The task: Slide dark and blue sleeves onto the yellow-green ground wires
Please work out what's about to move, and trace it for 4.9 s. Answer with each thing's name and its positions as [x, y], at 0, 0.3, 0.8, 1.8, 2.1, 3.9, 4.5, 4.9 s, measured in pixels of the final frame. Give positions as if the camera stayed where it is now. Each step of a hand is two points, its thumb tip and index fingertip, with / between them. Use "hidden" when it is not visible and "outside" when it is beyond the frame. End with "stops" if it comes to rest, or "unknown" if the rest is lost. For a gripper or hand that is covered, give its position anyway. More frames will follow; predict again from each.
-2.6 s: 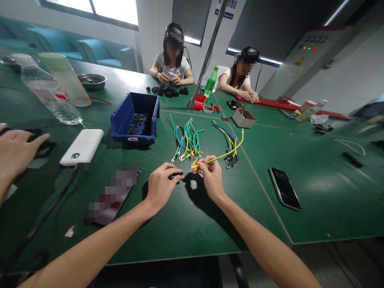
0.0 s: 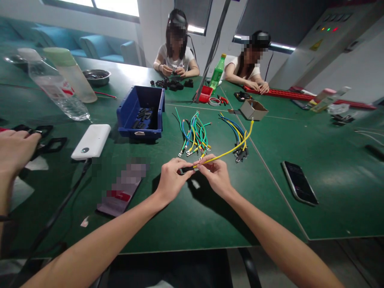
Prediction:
yellow wire with ring terminal: [232, 150] [232, 148] [233, 147] [231, 144] [229, 143] [249, 133] [249, 137] [244, 140]
black sleeve: [187, 169] [193, 166] [195, 164] [197, 164] [197, 165] [240, 155] stops
blue wire with ring terminal: hidden hidden hidden hidden hidden [184, 127] [180, 133] [184, 139]
left hand: [194, 172]/[195, 166] [191, 171]/[196, 163] [190, 169]/[195, 163] [194, 171]/[198, 163] [195, 172]/[200, 166] [194, 142]/[191, 140] [179, 144]/[178, 139] [193, 156]/[190, 148]
right hand: [198, 166]/[199, 165] [202, 163]/[204, 161] [203, 162]/[206, 160] [204, 163]/[206, 159] [204, 164]/[204, 161] [239, 153]/[242, 142] [241, 151]/[243, 148] [239, 153]/[242, 150]

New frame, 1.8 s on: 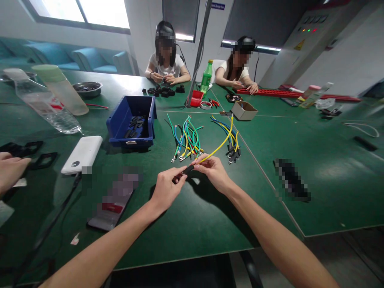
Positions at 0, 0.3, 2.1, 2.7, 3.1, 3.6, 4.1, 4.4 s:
yellow wire with ring terminal: [219, 147] [217, 147] [238, 134] [238, 138] stops
black sleeve: [188, 170] [189, 171] [232, 157] [231, 156] [231, 157] [231, 158] hidden hidden
blue wire with ring terminal: hidden hidden [175, 133] [171, 140] [174, 146] [173, 148] [178, 153] [199, 158]
left hand: [186, 177]/[189, 168] [186, 178]/[191, 171] [186, 147]/[183, 145] [170, 150]/[169, 146] [183, 162]/[180, 154] [187, 167]/[183, 158] [181, 168]/[177, 159] [187, 175]/[187, 167]
right hand: [194, 168]/[196, 164] [195, 169]/[195, 166] [230, 154]/[233, 144] [232, 153]/[234, 150] [231, 154]/[234, 151] [231, 153]/[235, 152] [209, 153]/[210, 156] [191, 162]/[189, 162]

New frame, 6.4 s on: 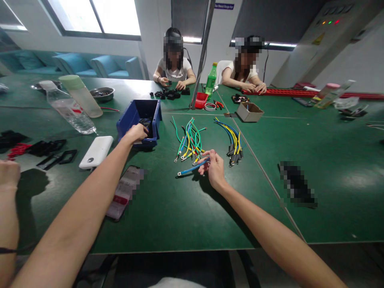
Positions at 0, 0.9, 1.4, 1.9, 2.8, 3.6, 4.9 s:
blue wire with ring terminal: [196, 167] [198, 171] [205, 165] [210, 166] [207, 163] [204, 164] [200, 164]
black sleeve: hidden [144, 128] [155, 143] [185, 178] [182, 175] [181, 171] [181, 171]
left hand: [147, 136]/[149, 135] [145, 129]/[146, 128] [161, 143]/[159, 141] [187, 180]/[187, 182] [185, 175]/[188, 173] [185, 173]/[188, 169] [186, 173]/[188, 169]
right hand: [212, 150]/[204, 155] [212, 151]/[206, 152] [222, 148]/[212, 153] [225, 144]/[215, 148] [223, 146]/[221, 149] [221, 149]/[217, 152] [218, 148]/[214, 153]

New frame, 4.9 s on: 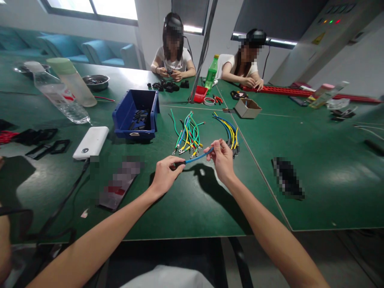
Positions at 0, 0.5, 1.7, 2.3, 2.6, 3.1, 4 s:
right hand: [217, 141]/[213, 147] [217, 140]/[213, 145] [214, 142]/[211, 146] [214, 143]/[210, 147] [214, 144]/[209, 144] stops

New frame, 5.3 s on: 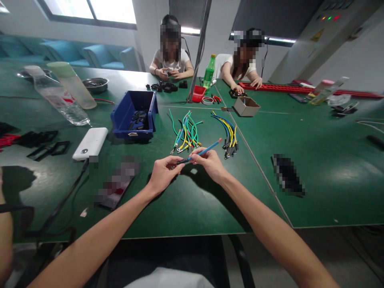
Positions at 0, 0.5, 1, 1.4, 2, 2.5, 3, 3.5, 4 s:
blue wire with ring terminal: [205, 151] [203, 153] [202, 154] [204, 151] [211, 143] [239, 128] [234, 133] [233, 133] hidden
black sleeve: [184, 161] [184, 163] [184, 164] [187, 159] [196, 151] [232, 143] [230, 149] [229, 149] hidden
long blue wire with ring terminal: hidden hidden hidden hidden [178, 137] [178, 134] [162, 131] [148, 125] [204, 141]
left hand: [184, 166]/[183, 161] [184, 167]/[185, 163] [185, 168]/[187, 163] [185, 164]/[186, 159] [180, 156]/[183, 152] [178, 147]/[181, 143] [156, 133]/[155, 131] [139, 126]/[139, 125] [192, 171]/[197, 169]
right hand: [192, 156]/[193, 156] [189, 160]/[192, 159] [188, 161]/[191, 160] [192, 156]/[195, 156] [199, 147]/[203, 142] [234, 133]/[239, 128] [232, 138]/[236, 133] [230, 140]/[233, 138] [201, 144]/[196, 145]

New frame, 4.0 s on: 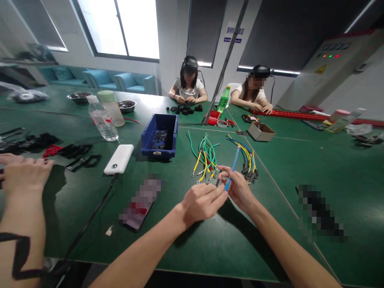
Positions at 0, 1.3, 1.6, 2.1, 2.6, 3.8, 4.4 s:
black sleeve: hidden [167, 140] [204, 183] [198, 181] [201, 180] [201, 183] [202, 183]
left hand: [223, 198]/[227, 196] [166, 144]/[165, 140] [204, 186]/[207, 182] [199, 184]/[203, 181] [199, 184]/[202, 180] [203, 185]/[206, 183] [206, 186]/[205, 182]
right hand: [228, 170]/[221, 170] [225, 168]/[226, 172] [227, 168]/[229, 172] [226, 169]/[230, 171] [225, 169]/[229, 172] [220, 173]/[224, 173] [220, 172]/[223, 173]

